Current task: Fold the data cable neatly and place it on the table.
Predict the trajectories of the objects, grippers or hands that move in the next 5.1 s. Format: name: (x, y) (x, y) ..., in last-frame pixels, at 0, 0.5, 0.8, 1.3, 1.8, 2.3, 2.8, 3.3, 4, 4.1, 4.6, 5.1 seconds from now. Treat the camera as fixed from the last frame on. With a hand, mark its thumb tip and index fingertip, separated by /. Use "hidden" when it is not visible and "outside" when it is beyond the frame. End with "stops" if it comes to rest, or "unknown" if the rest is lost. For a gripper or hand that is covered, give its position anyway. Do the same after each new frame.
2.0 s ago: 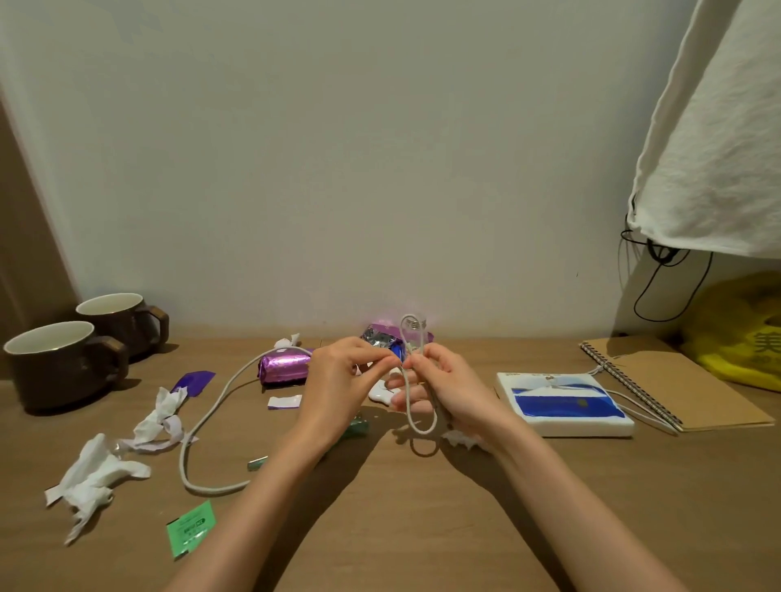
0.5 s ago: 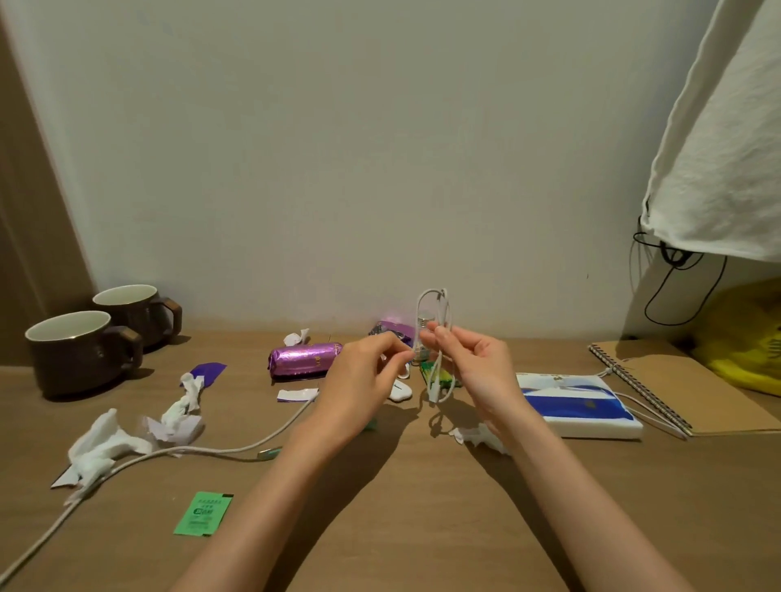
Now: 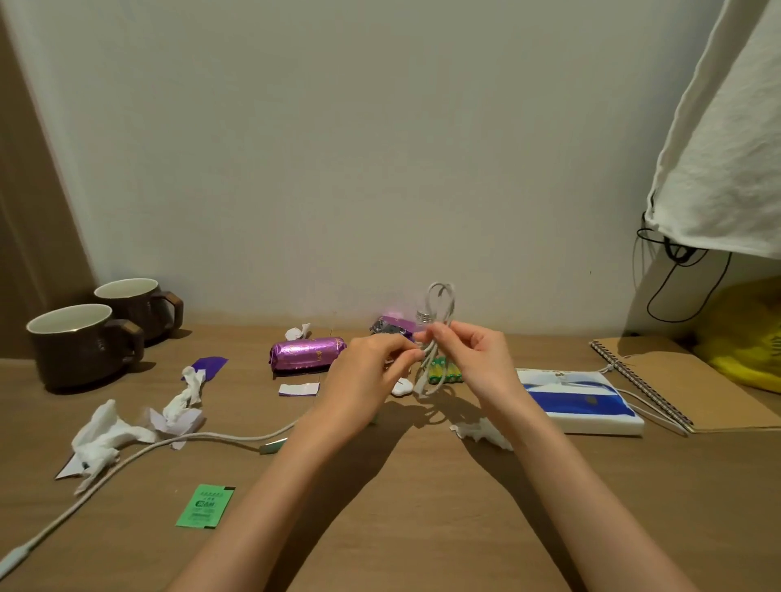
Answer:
white data cable: (436, 339) (478, 325) (423, 359) (432, 333) (457, 314) (464, 327) (459, 316) (498, 308) (434, 369) (432, 367) (420, 364) (432, 382)
left hand: (422, 351)/(424, 350) (400, 344)/(402, 341) (406, 348)/(411, 338) (378, 326)/(383, 318) (350, 309)/(354, 301) (397, 341)/(426, 321) (421, 357)/(440, 339) (406, 350)/(404, 347) (418, 384)/(418, 372) (410, 378)/(412, 370) (408, 359)/(402, 361) (433, 393)/(435, 380)
right hand: (434, 324)/(419, 329) (474, 316)/(460, 316) (420, 339)/(408, 345) (431, 335)/(416, 344) (464, 318)/(450, 333) (458, 310)/(444, 315) (438, 315)/(434, 313) (485, 300)/(471, 312) (430, 370)/(422, 379) (429, 368)/(425, 365) (413, 384)/(423, 368) (432, 382)/(438, 376)

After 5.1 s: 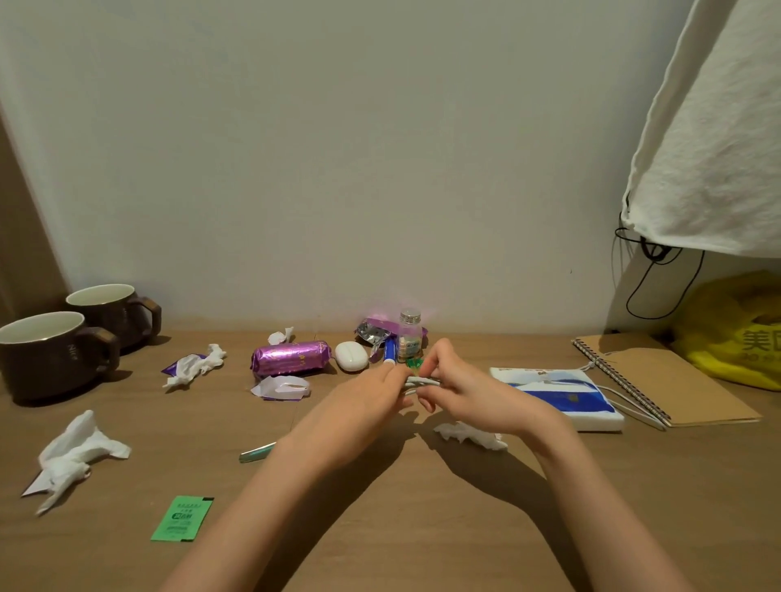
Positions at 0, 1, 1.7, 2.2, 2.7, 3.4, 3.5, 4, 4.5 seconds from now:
white data cable: (415, 385) (429, 357) (425, 338) (405, 347) (344, 305) (381, 321) (382, 322) (400, 337) (400, 337)
thin white tie string: (628, 403) (608, 391) (516, 312) (408, 326) (391, 321) (403, 352) (404, 351) (412, 336) (399, 362)
left hand: (416, 395)/(418, 382) (417, 370)/(415, 388) (411, 353)/(407, 370) (395, 349)/(381, 366) (351, 318)/(357, 333) (378, 339)/(368, 356) (376, 342)/(364, 358) (397, 356)/(395, 378) (397, 343)/(386, 375)
right hand: (415, 384)/(421, 378) (616, 397)/(615, 388) (531, 288)/(528, 293) (403, 320)/(404, 329) (413, 329)/(409, 339) (396, 360)/(385, 350) (400, 360)/(392, 352) (425, 332)/(421, 351) (401, 368)/(401, 363)

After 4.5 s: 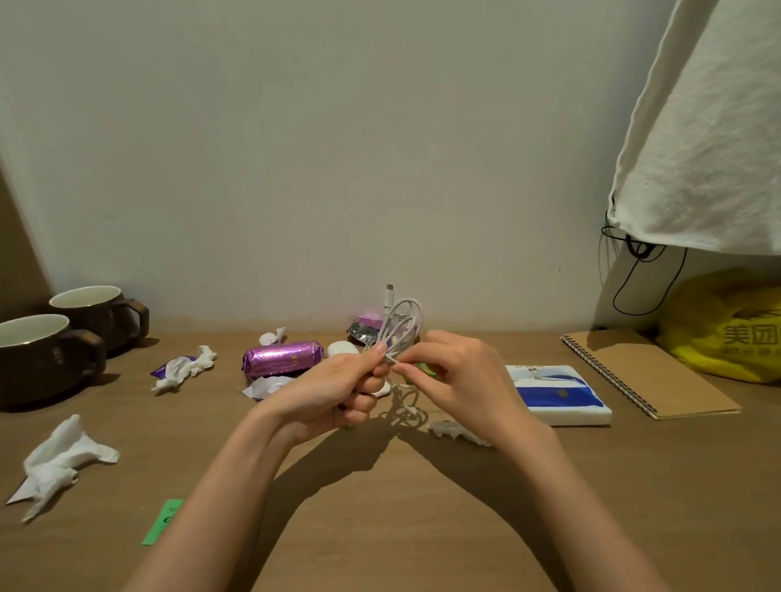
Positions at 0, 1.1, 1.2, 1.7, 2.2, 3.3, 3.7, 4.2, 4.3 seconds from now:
white data cable: (393, 336) (341, 317) (326, 312) (318, 319) (374, 340) (357, 327) (361, 338) (350, 332) (346, 333)
thin white tie string: (392, 360) (375, 350) (373, 338) (367, 349) (402, 362) (391, 348) (401, 347) (386, 342) (385, 343)
left hand: (390, 342)/(379, 374) (334, 323)/(330, 351) (324, 317)/(322, 344) (346, 338)/(345, 357) (405, 359)/(404, 378) (381, 341)/(382, 352) (396, 351)/(385, 376) (392, 349)/(393, 355) (388, 347)/(388, 351)
right hand: (394, 366)/(394, 362) (407, 355)/(396, 356) (421, 353)/(414, 352) (411, 357)/(417, 352) (400, 376)/(413, 363) (410, 358)/(404, 349) (414, 346)/(411, 344) (400, 353)/(398, 352) (398, 354)/(396, 354)

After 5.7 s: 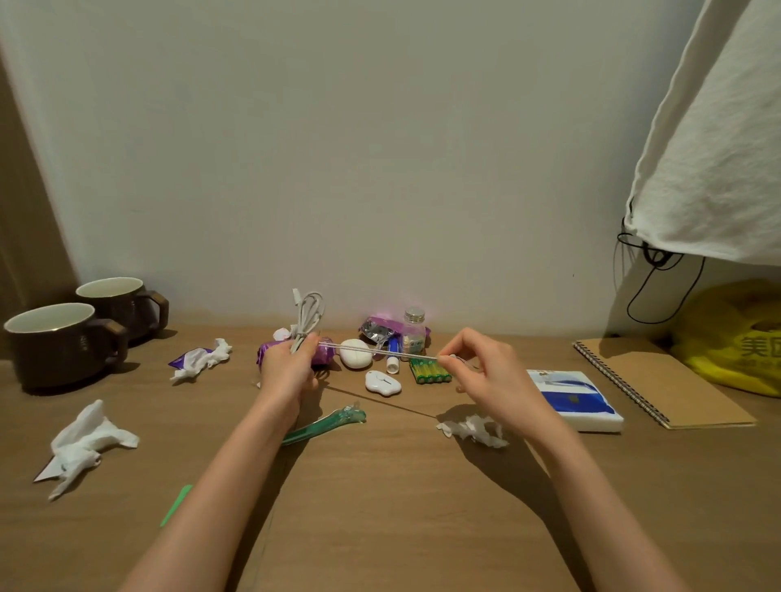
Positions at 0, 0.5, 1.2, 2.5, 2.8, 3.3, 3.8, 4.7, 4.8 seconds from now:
white data cable: (305, 323) (380, 348) (380, 326) (401, 327) (408, 329) (402, 337) (409, 344) stops
thin white tie string: (376, 352) (394, 352) (410, 354) (399, 345) (405, 348) (403, 345) (410, 350) stops
left hand: (312, 334)/(319, 348) (356, 360)/(358, 362) (380, 340)/(389, 356) (408, 344)/(415, 355) (414, 347)/(430, 345) (408, 347)/(427, 346) (413, 351)/(435, 354) (394, 335)/(428, 366) (396, 333)/(433, 360)
right hand: (437, 355)/(437, 359) (424, 340)/(415, 340) (442, 363)/(436, 363) (424, 350)/(415, 340) (419, 348)/(420, 339) (414, 355)/(413, 337) (418, 356)/(418, 347) stops

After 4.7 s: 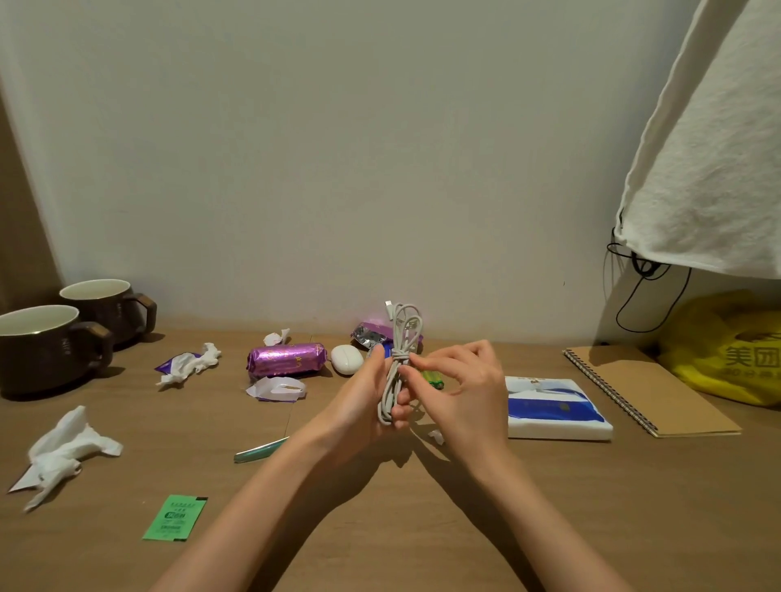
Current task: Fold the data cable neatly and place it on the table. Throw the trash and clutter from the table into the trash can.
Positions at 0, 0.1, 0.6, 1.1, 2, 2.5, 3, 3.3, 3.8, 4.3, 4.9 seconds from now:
white data cable: (399, 359) (402, 357) (406, 346) (404, 343) (403, 381) (464, 334) (448, 330) (456, 326) stops
thin white tie string: (400, 355) (404, 353) (402, 352) (393, 353) (406, 380) (468, 340) (459, 340) (460, 337) (460, 337) (460, 337) hidden
blue and white tissue pack: (555, 408) (555, 408) (555, 408) (555, 408) (555, 408) (555, 408) (555, 408) (555, 408) (530, 402) (467, 362) (459, 353)
left hand: (387, 342)/(421, 373) (389, 340)/(426, 368) (402, 348)/(420, 339) (383, 345)/(391, 328) (402, 373)/(405, 371) (383, 380)/(387, 354) (374, 391)/(377, 377) (371, 385)/(373, 370) (371, 387)/(373, 372) (371, 387)/(372, 373) (377, 384)/(379, 358)
right hand: (405, 364)/(411, 353) (408, 363)/(413, 351) (410, 365)/(408, 356) (402, 373)/(392, 373) (409, 389)/(410, 365) (470, 338)/(472, 330) (465, 332)/(468, 332) (460, 326)/(461, 318) (519, 429)/(508, 377) (465, 381)/(460, 349) (449, 352)/(451, 320)

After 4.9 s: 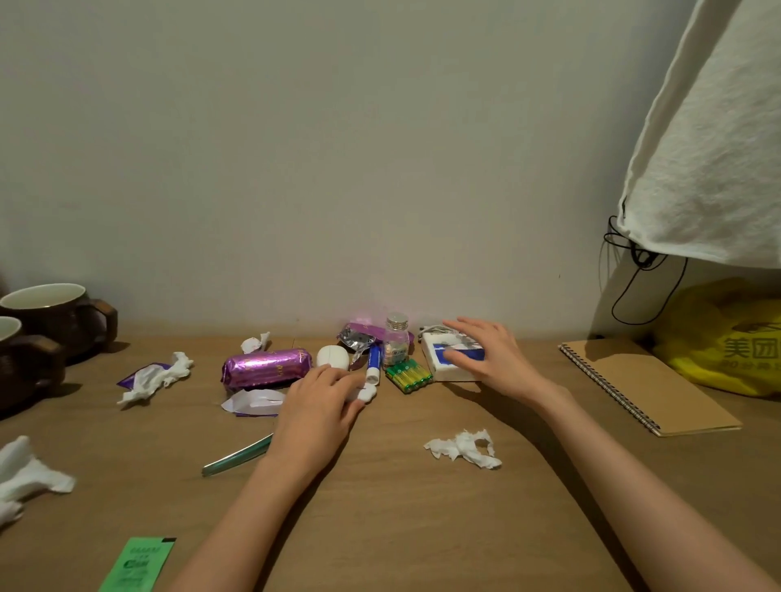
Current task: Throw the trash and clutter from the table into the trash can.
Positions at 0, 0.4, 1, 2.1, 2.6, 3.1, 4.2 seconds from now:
blue and white tissue pack: (454, 355) (489, 358) stops
small clear bottle: (395, 341) (397, 335) (415, 342) (429, 316) stops
torn purple foil wrapper: (362, 334) (362, 334) (362, 334) (353, 335) (339, 282) (305, 304) outside
small twisted white tissue: (156, 377) (156, 377) (156, 377) (156, 377) (156, 377) (178, 376) outside
left hand: (366, 393)/(368, 363) (343, 392)/(332, 367) (277, 367)/(260, 336) (269, 370)/(262, 335) (181, 356)/(161, 332) (153, 380)/(149, 368) outside
right hand: (443, 354)/(444, 319) (379, 332)/(381, 301) (400, 336)/(400, 315) (368, 334)/(375, 335) (364, 284)/(362, 281) (330, 311)/(329, 306) outside

